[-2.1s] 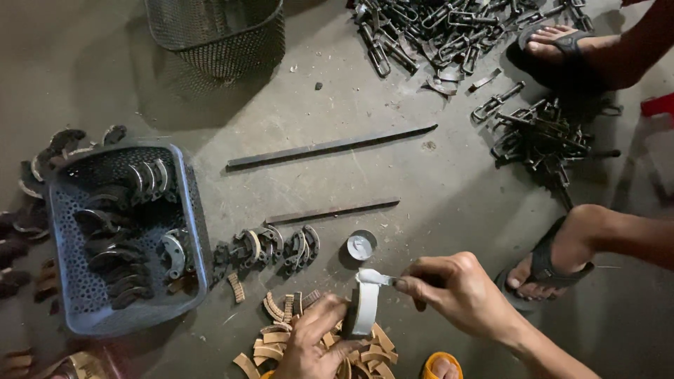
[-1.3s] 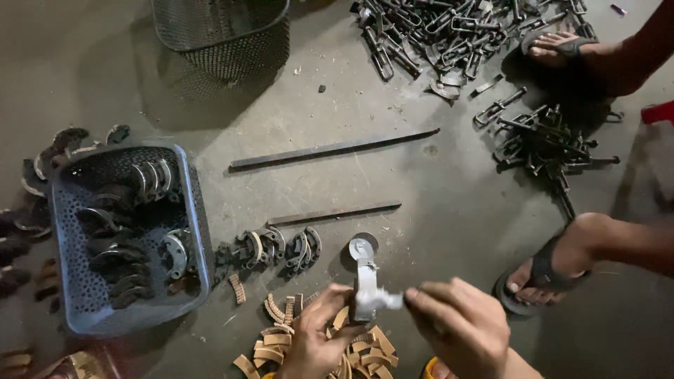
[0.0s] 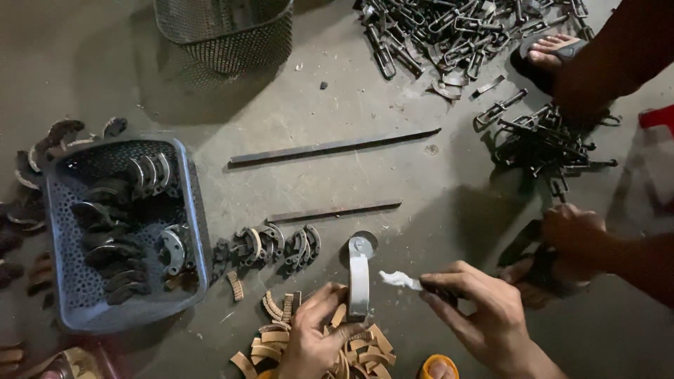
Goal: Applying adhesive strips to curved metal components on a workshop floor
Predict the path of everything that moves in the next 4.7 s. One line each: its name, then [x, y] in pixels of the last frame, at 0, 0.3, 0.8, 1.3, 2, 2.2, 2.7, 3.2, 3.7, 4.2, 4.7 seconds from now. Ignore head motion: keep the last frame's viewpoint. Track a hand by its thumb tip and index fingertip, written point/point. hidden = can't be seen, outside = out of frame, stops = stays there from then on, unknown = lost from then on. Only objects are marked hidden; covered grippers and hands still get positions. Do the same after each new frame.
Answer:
small metal glue spatula with dark handle: [419, 285] [388, 302] [389, 307] [391, 293] [412, 279] [386, 306] [399, 260] [373, 268] [386, 273] [389, 255] [392, 254]
curved metal brake shoe: [358, 287] [361, 285] [348, 280] [358, 286] [357, 294] [355, 292] [341, 276] [439, 109] [421, 111] [501, 189] [501, 189]
left hand: [365, 325]/[364, 307] [365, 328]/[356, 305] [361, 321]/[358, 297] [365, 328]/[359, 309] [366, 337]/[365, 315] [355, 336]/[364, 313] [337, 312]/[336, 285] [417, 147]/[413, 136] [410, 141]/[402, 143] [289, 251]/[289, 247] [339, 336]/[340, 327]
right hand: [424, 302]/[423, 281] [399, 309]/[394, 300] [400, 312]/[402, 306] [396, 302]/[398, 298] [407, 294]/[403, 280] [395, 304]/[392, 300] [402, 270]/[406, 258] [380, 282]/[382, 268] [389, 281]/[387, 269] [392, 266]/[393, 253] [395, 265]/[394, 255]

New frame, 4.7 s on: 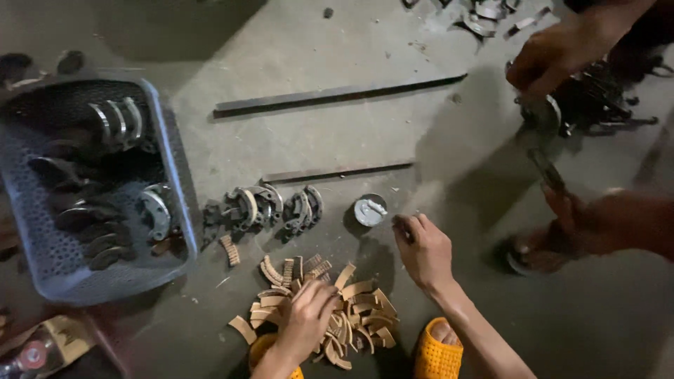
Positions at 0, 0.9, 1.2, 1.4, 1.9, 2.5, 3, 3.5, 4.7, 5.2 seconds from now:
small metal glue spatula with dark handle: [396, 219] [387, 222] [391, 214] [382, 230] [387, 224] [416, 206] [370, 203] [387, 189] [422, 202] [394, 237]
tan curved brake lining strip: hidden [314, 267] [329, 212] [342, 215] [341, 213] [345, 224] [344, 241] [360, 220] [340, 216] [415, 140]
left hand: [334, 297]/[336, 288] [305, 263]/[311, 248] [315, 234]/[311, 215] [339, 241]/[322, 221] [338, 244]/[317, 236] [339, 247]/[321, 237] [334, 236]/[346, 211] [350, 253]/[337, 222] [325, 241]/[310, 223] [406, 150]/[405, 136]
right hand: [398, 231]/[398, 220] [392, 233]/[393, 221] [396, 228]/[389, 222] [387, 233]/[378, 233] [387, 238]/[381, 239] [410, 222]/[408, 213] [361, 230]/[358, 217] [384, 209]/[381, 198] [419, 219]/[416, 214] unknown

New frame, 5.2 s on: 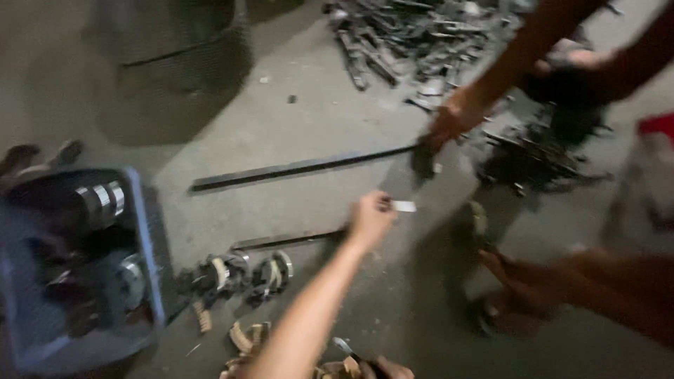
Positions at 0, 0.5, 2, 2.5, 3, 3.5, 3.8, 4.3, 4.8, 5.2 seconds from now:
small metal glue spatula with dark handle: [384, 304] [370, 328] [366, 345] [370, 345] [369, 350] [381, 337] [389, 331] [383, 310] [369, 345] [370, 340]
curved metal brake shoe: [132, 282] [132, 282] [317, 314] [314, 321] [328, 327] [338, 351] [341, 352] [324, 347] [318, 336] [323, 337]
tan curved brake lining strip: [400, 206] [423, 198] stops
left hand: [393, 215]/[392, 203] [248, 224]/[253, 214] [325, 365]/[320, 329] [326, 370]/[323, 338] [333, 376]/[323, 340] outside/[326, 357] outside/[331, 360] outside/[310, 353] outside/[321, 355] outside/[329, 351]

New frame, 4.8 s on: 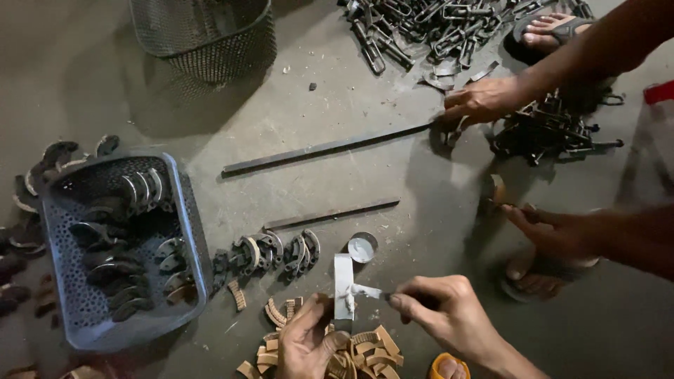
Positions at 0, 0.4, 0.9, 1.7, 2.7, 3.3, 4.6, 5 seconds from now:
small metal glue spatula with dark handle: [390, 297] [392, 290] [393, 294] [402, 284] hidden [456, 312] [436, 292] [451, 285]
curved metal brake shoe: [343, 291] [349, 289] [341, 286] [363, 306] [410, 127] [401, 127] stops
left hand: [351, 336]/[345, 315] [355, 333]/[352, 310] [351, 329]/[346, 303] [354, 345]/[351, 315] [412, 147]/[402, 142] [364, 194]/[369, 202] [338, 300]/[348, 279] [367, 324]/[367, 310]
right hand: [392, 307]/[391, 312] [395, 302]/[397, 297] [397, 306]/[395, 301] [400, 291]/[397, 291] unknown

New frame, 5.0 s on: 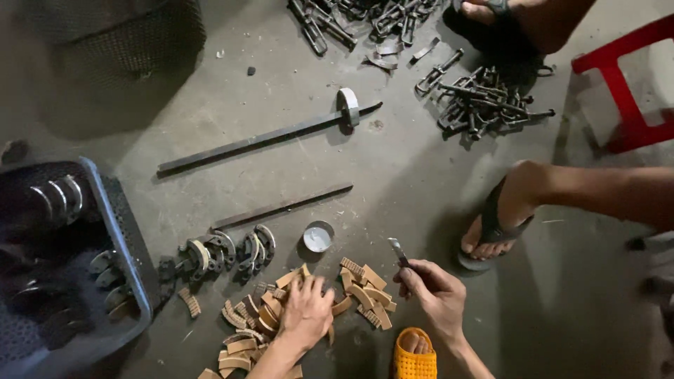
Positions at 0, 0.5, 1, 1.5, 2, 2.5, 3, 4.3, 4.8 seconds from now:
small metal glue spatula with dark handle: [403, 261] [400, 258] [340, 252] [319, 228] [313, 252] [316, 249] [330, 241] [319, 237] [315, 238]
tan curved brake lining strip: hidden hidden [316, 276] [296, 252] [278, 244] [286, 247] [283, 247] [275, 238] [281, 241]
left hand: [334, 311]/[332, 297] [374, 271]/[367, 268] [331, 282]/[330, 271] [297, 276]/[278, 262] [282, 274]/[262, 260] [290, 274]/[272, 272] [281, 274]/[263, 256] [280, 264]/[262, 252] [285, 268]/[268, 257]
right hand: [404, 277]/[401, 266] [404, 270]/[400, 261] [342, 266]/[339, 253] [318, 244]/[315, 229] [313, 261]/[309, 266] [315, 258]/[311, 254] [336, 251]/[331, 250] [315, 249]/[314, 255] [314, 245]/[310, 243]

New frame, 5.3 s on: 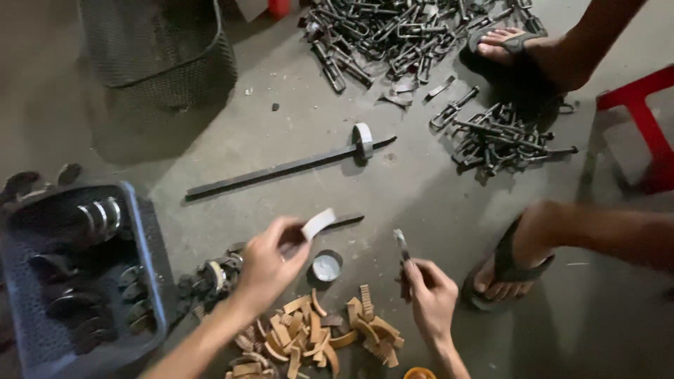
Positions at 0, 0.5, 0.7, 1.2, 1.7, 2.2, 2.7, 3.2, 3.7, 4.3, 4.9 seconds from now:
small metal glue spatula with dark handle: [405, 255] [431, 276] [425, 277] [388, 298] [392, 296] [334, 268] [315, 277] [298, 280] [308, 278] [317, 270] [304, 273]
tan curved brake lining strip: [318, 223] [409, 170] [404, 181] stops
tan curved brake lining strip: hidden hidden hidden hidden hidden [296, 276] [263, 260] [272, 268] [275, 271] [287, 277] [294, 315]
left hand: [309, 241]/[303, 221] [400, 179]/[400, 168] [370, 191]/[376, 188] [280, 306]/[282, 291] [360, 322]/[362, 320] [292, 284]/[280, 255] [263, 287]/[248, 269] [277, 298]/[257, 284] [279, 303]/[259, 285] [290, 306]/[270, 300] [281, 298]/[292, 266]
right hand: [404, 269]/[399, 266] [438, 283]/[431, 284] [430, 287]/[424, 290] [389, 308]/[385, 304] [392, 307]/[390, 302] [336, 279]/[332, 277] [317, 289]/[316, 274] [303, 291]/[298, 276] [308, 291]/[308, 294] [319, 280]/[317, 278] [312, 285]/[302, 274]

